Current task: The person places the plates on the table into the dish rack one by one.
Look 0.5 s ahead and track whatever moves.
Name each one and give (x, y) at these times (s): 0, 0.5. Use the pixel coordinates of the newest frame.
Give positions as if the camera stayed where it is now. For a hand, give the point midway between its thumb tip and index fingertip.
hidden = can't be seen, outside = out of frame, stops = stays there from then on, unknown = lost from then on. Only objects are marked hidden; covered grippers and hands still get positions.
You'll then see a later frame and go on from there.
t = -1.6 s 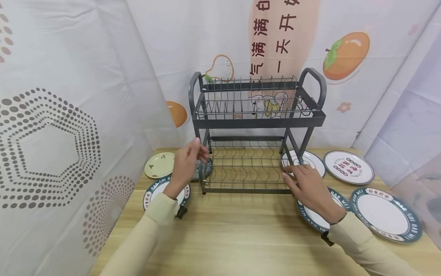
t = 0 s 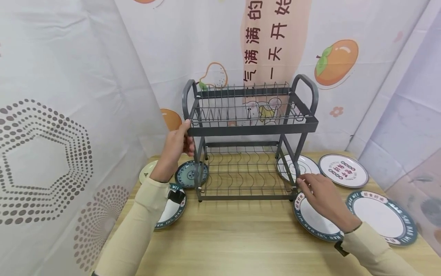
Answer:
right hand: (299, 183) (320, 183)

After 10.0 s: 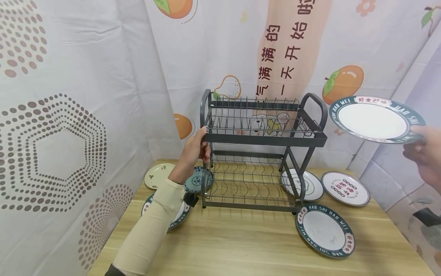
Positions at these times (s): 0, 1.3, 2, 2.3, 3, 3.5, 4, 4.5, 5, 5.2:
white plate with teal lettered rim: hidden (351, 105) (340, 100) (338, 98) (325, 94) (311, 99) stops

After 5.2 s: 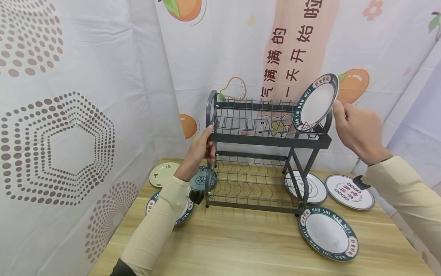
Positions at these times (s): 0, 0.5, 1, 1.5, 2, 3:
right hand: (345, 114) (353, 129) (363, 146) (370, 158) (377, 169) (382, 185)

